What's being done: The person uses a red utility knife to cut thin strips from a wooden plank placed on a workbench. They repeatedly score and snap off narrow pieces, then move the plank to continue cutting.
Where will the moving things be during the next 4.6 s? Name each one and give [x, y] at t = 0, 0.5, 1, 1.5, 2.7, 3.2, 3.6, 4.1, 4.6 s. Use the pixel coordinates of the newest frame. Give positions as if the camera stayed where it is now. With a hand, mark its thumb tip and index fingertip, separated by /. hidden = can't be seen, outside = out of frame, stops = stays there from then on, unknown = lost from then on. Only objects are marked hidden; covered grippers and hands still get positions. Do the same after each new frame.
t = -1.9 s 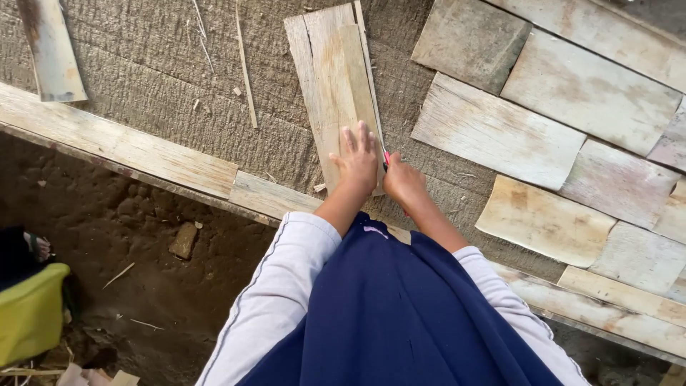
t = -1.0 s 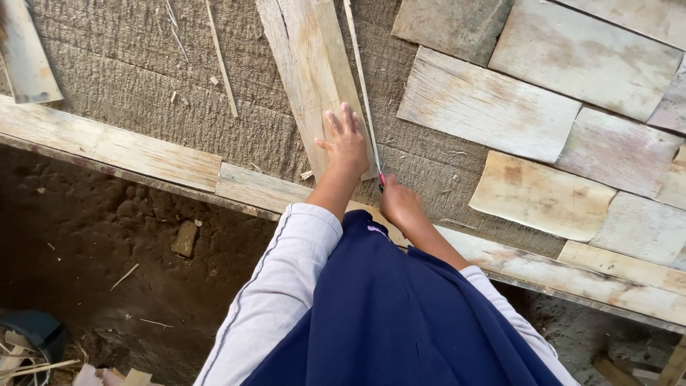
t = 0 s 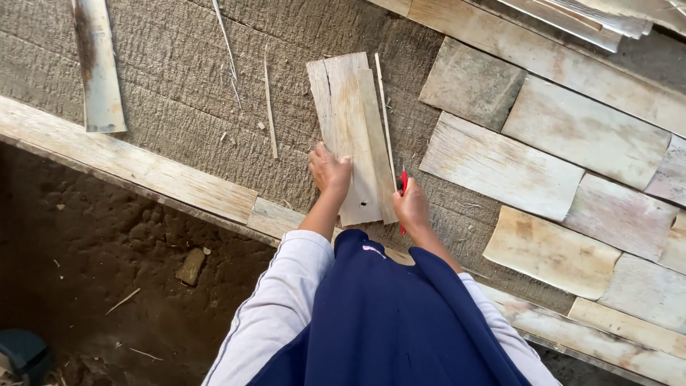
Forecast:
red utility knife: [404, 188] [367, 151] [373, 140] [423, 193] [390, 208] [381, 205] [381, 203] [400, 205] [421, 221]
wide pale veneer sheet with a small hole: [345, 139] [315, 66] [359, 131] [404, 210] [415, 208] [414, 207] [410, 205] stops
flat wooden straightedge slat: [376, 145] [376, 145] [376, 145] [376, 145] [376, 145] [376, 145] [302, 63] [307, 64] [307, 64]
long thin veneer strip: [386, 123] [386, 123] [386, 123] [386, 123] [386, 123] [370, 86] [297, 39] [295, 57] [295, 57]
left hand: [348, 159]/[322, 146] [299, 103]/[289, 84] [347, 114]/[342, 116] [411, 188]/[412, 187] [360, 157]/[355, 151] [364, 157]/[358, 154] [308, 119]/[308, 119] [357, 171]/[353, 159] [384, 230]/[419, 187]
right hand: [397, 194]/[402, 191] [363, 161]/[367, 155] [361, 129]/[373, 124] [416, 195]/[426, 189] [391, 218]/[396, 204] [384, 218]/[389, 202] [384, 216]/[386, 199] [395, 215]/[402, 209] [415, 231]/[424, 226]

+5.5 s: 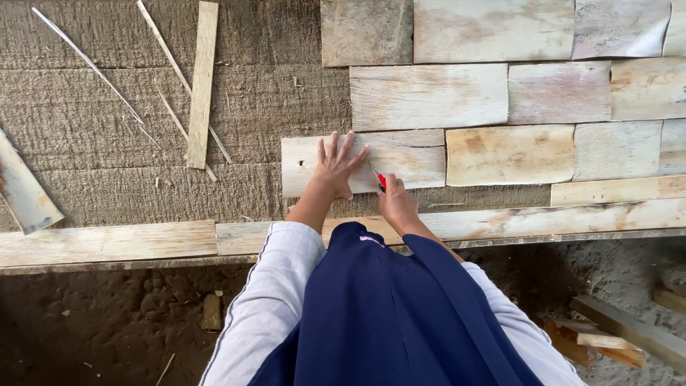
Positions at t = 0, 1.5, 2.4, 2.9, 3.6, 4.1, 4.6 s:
red utility knife: [382, 181] [383, 183] [448, 168] [467, 175] [454, 173] [408, 211] [404, 207]
left hand: [345, 197]/[367, 147] [348, 197]/[369, 146] [402, 189]/[419, 164] [417, 189]/[444, 169] [406, 182]/[431, 162] [386, 180]/[410, 160] [388, 180]/[415, 174]
right hand: [379, 194]/[386, 184] [383, 194]/[388, 185] [442, 175]/[451, 166] [462, 183]/[467, 166] [449, 180]/[458, 169] [408, 193]/[409, 200] [416, 194]/[420, 201]

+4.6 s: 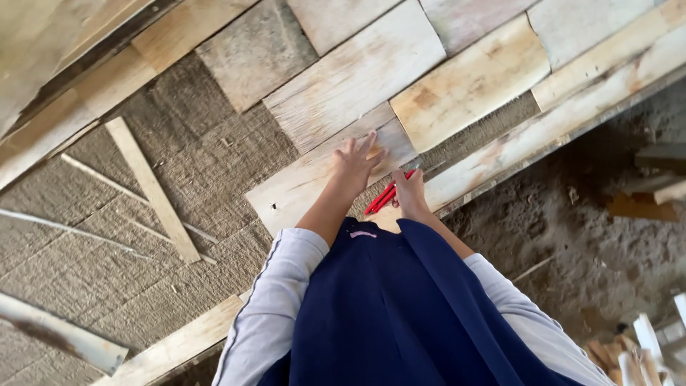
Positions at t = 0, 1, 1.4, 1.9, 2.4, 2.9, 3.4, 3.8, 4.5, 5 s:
red utility knife: [390, 192] [391, 186] [389, 186] [384, 189] [383, 188] [376, 191] [378, 190] [374, 189] [366, 196] [361, 201]
left hand: [360, 177]/[383, 156] [357, 178]/[384, 156] [356, 179]/[385, 156] [362, 181]/[385, 156] [355, 174]/[385, 156] [352, 177]/[374, 159] stops
right hand: [394, 173]/[402, 176] [397, 163]/[403, 170] [396, 163]/[402, 171] [388, 166]/[394, 172] [388, 168]/[394, 172] [382, 170]/[388, 176] [383, 170]/[391, 176] [381, 168]/[390, 175] [373, 176]/[382, 179] [365, 181]/[374, 184]

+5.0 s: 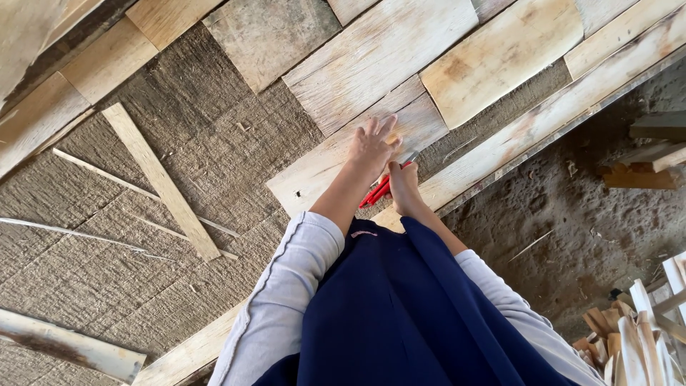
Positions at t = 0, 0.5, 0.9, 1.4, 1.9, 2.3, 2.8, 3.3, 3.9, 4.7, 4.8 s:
red utility knife: [386, 184] [385, 184] [378, 191] [369, 195] [368, 195] [360, 202] [360, 204] [348, 217] [385, 169] [330, 178] [304, 193]
left hand: [378, 161]/[398, 144] [360, 172]/[379, 160] [358, 171]/[379, 162] [362, 169]/[378, 159] [350, 177]/[369, 165] [348, 178]/[369, 164] [339, 186]/[363, 170] [337, 191]/[363, 169] [329, 185]/[340, 162] [287, 198]/[274, 187] [272, 208]/[259, 197]
right hand: [391, 163]/[398, 166] [391, 162]/[399, 166] [385, 170]/[393, 174] [372, 175]/[380, 179] [374, 176]/[380, 180] [364, 181]/[372, 184] [364, 184]/[373, 186] [350, 195]/[355, 200] [372, 170]/[381, 161] [321, 190]/[321, 183] [291, 204]/[289, 195]

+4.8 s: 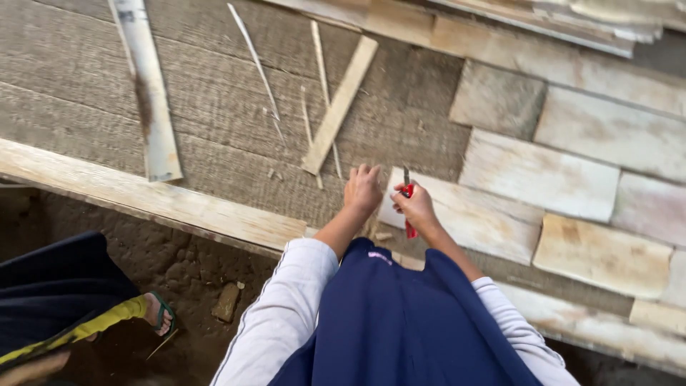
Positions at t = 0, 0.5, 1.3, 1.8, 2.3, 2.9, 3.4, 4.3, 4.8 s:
red utility knife: [408, 198] [351, 148] [459, 229] [496, 269] [499, 260] [507, 259] [510, 258] [511, 267] [510, 265]
flat wooden straightedge slat: [340, 105] [351, 98] [455, 206] [455, 217] [453, 220] [454, 225] [455, 228] [452, 231] [450, 230]
left hand: [378, 185]/[379, 170] [338, 153]/[328, 138] [408, 209]/[428, 194] [450, 231]/[479, 231] [452, 231]/[479, 227] [453, 231]/[481, 230] [451, 233]/[481, 233] [448, 234]/[478, 236] [441, 229]/[460, 229]
right hand: [393, 195]/[396, 190] [335, 140]/[344, 136] [453, 228]/[464, 226] [488, 259]/[497, 262] [489, 256]/[503, 251] [494, 256]/[521, 247] [492, 252]/[520, 246] [499, 255]/[515, 249] [494, 249]/[519, 248]

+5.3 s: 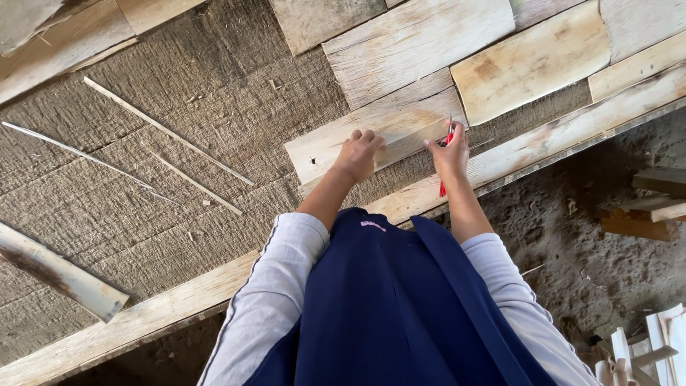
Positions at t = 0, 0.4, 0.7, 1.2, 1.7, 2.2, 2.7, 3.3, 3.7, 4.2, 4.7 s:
red utility knife: [448, 145] [447, 145] [446, 146] [447, 146] [451, 147] [452, 148] [451, 148] [397, 191] [390, 190] [380, 193] [369, 196]
right hand: [424, 143]/[446, 124] [423, 143]/[445, 124] [424, 143]/[445, 124] [424, 143]/[445, 125] [436, 143]/[445, 127] [435, 142]/[445, 126] [433, 145]/[446, 127] [398, 162]/[405, 165] [392, 165]/[399, 166] [380, 168]/[386, 170] [370, 169]/[375, 174]

